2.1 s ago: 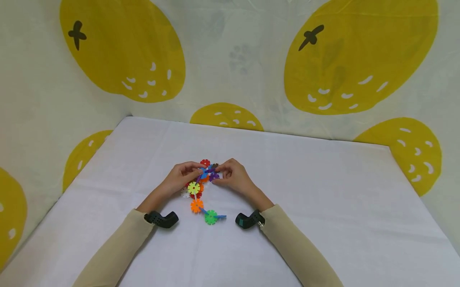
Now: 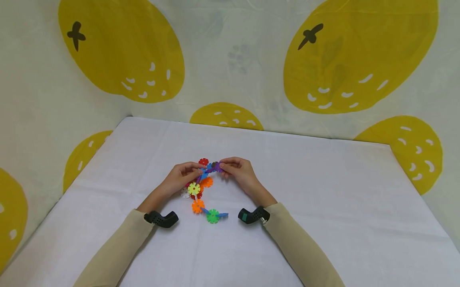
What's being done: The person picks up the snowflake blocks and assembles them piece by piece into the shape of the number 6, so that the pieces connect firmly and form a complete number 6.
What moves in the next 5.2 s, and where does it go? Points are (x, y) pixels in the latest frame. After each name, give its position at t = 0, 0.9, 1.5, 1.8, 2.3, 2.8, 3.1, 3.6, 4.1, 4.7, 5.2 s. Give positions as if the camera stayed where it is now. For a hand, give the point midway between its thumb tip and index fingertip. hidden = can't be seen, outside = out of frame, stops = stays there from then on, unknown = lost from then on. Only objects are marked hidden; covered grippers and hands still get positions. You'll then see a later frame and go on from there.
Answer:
multicolored snowflake block chain: (196, 197) (195, 200) (191, 204) (190, 205) (191, 205) (191, 204) (191, 205) stops
purple snowflake block: (217, 167) (213, 169) (207, 175) (205, 175) (205, 174) (203, 174) (203, 174) (204, 175) (199, 175) (196, 177) (195, 178)
orange snowflake block: (207, 183) (207, 183) (207, 183) (207, 183) (208, 182) (213, 176) (213, 174) (212, 174) (209, 173) (205, 173) (204, 172)
right hand: (224, 165) (220, 167) (216, 173) (214, 178) (215, 180) (220, 174) (220, 173) (220, 176) (216, 175) (208, 188) (205, 192)

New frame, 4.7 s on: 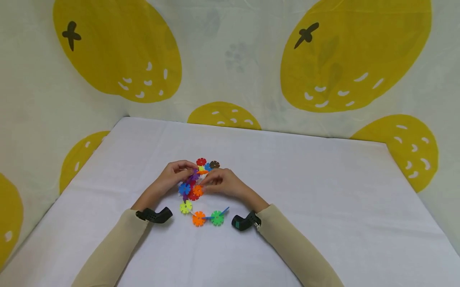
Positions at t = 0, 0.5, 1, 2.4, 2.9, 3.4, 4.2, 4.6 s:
multicolored snowflake block chain: (186, 207) (186, 208) (186, 207) (187, 208) (190, 209) (190, 215) stops
purple snowflake block: (193, 176) (192, 177) (193, 178) (194, 179) (195, 179) (189, 185) stops
orange snowflake block: (203, 172) (202, 172) (201, 171) (203, 173) (203, 173) (196, 177) stops
orange snowflake block: (198, 191) (198, 191) (206, 185) (211, 172) (211, 170) (203, 173) stops
right hand: (206, 188) (203, 192) (209, 181) (217, 168) (217, 167) (213, 172) (209, 179) (212, 175)

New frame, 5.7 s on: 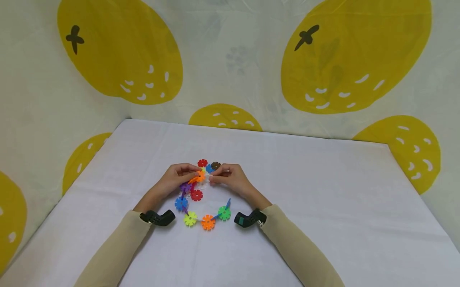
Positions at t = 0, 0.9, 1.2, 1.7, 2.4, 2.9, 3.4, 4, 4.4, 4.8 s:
multicolored snowflake block chain: (190, 219) (197, 225) (197, 224) (197, 224) (197, 224) (197, 225) stops
purple snowflake block: (185, 188) (185, 193) (185, 192) (185, 192) (185, 191) (184, 192) (184, 194) (184, 194) (182, 204) (180, 202)
orange snowflake block: (193, 181) (190, 185) (191, 185) (190, 185) (190, 184) (189, 185) (190, 187) (190, 186) (185, 195) (183, 193)
orange snowflake block: (200, 177) (197, 181) (197, 181) (196, 181) (196, 180) (196, 181) (196, 183) (195, 182) (190, 190) (187, 187)
white snowflake block: (208, 176) (204, 176) (204, 177) (203, 176) (204, 175) (203, 177) (203, 178) (203, 177) (198, 184) (195, 180)
white snowflake block: (201, 187) (201, 187) (201, 187) (203, 186) (214, 174) (211, 176) (211, 177) (210, 176) (206, 181) (202, 175)
right hand: (215, 178) (209, 182) (210, 186) (210, 185) (219, 171) (216, 173) (216, 175) (214, 173) (214, 178) (218, 188)

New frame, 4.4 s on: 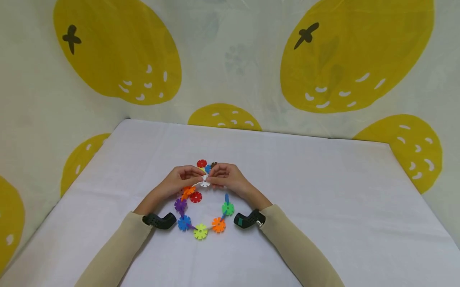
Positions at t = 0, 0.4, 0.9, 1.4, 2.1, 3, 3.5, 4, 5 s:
multicolored snowflake block chain: (201, 228) (199, 228) (201, 221) (203, 207) stops
brown snowflake block: (213, 164) (213, 164) (213, 164) (213, 164) (215, 166) (208, 177) stops
right hand: (213, 178) (217, 188) (227, 195) (218, 185) (219, 168) (217, 178) (217, 178) (215, 181) (213, 169)

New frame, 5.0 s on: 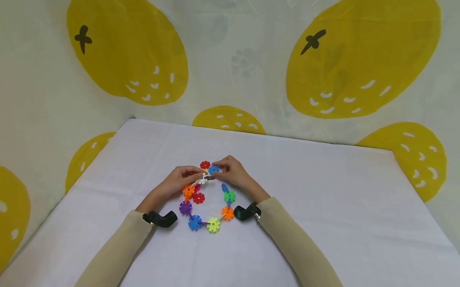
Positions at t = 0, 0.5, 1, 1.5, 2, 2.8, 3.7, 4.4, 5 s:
purple snowflake block: (185, 208) (186, 207) (186, 207) (185, 207) (186, 207) (188, 208) (193, 216) (194, 220) (196, 219)
orange snowflake block: (189, 191) (189, 190) (189, 189) (188, 190) (188, 190) (189, 190) (187, 198) (187, 204) (188, 204)
white snowflake block: (195, 183) (195, 183) (195, 182) (195, 182) (195, 182) (194, 183) (191, 191) (190, 195) (191, 195)
white snowflake block: (203, 179) (202, 178) (202, 178) (201, 179) (202, 178) (200, 178) (196, 184) stops
brown snowflake block: (210, 178) (210, 176) (210, 176) (209, 177) (209, 176) (208, 176) (203, 179) stops
blue snowflake block: (213, 171) (219, 173) (221, 174) (219, 176) (217, 175) (215, 175) (210, 176) stops
right hand: (217, 170) (222, 170) (225, 172) (224, 173) (223, 173) (221, 172) (226, 180) (222, 184) (220, 182)

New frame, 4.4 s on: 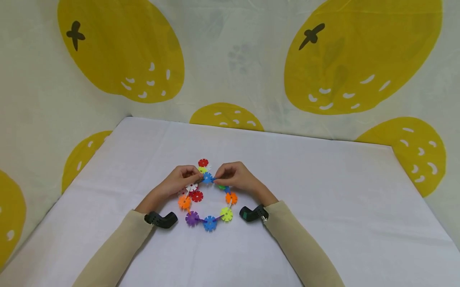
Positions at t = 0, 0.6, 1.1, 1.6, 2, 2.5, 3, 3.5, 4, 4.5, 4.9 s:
blue snowflake block: (208, 179) (207, 176) (206, 178) (205, 177) (205, 176) stops
right hand: (220, 182) (218, 180) (218, 181) (217, 181) (217, 179) (216, 178) (216, 173) stops

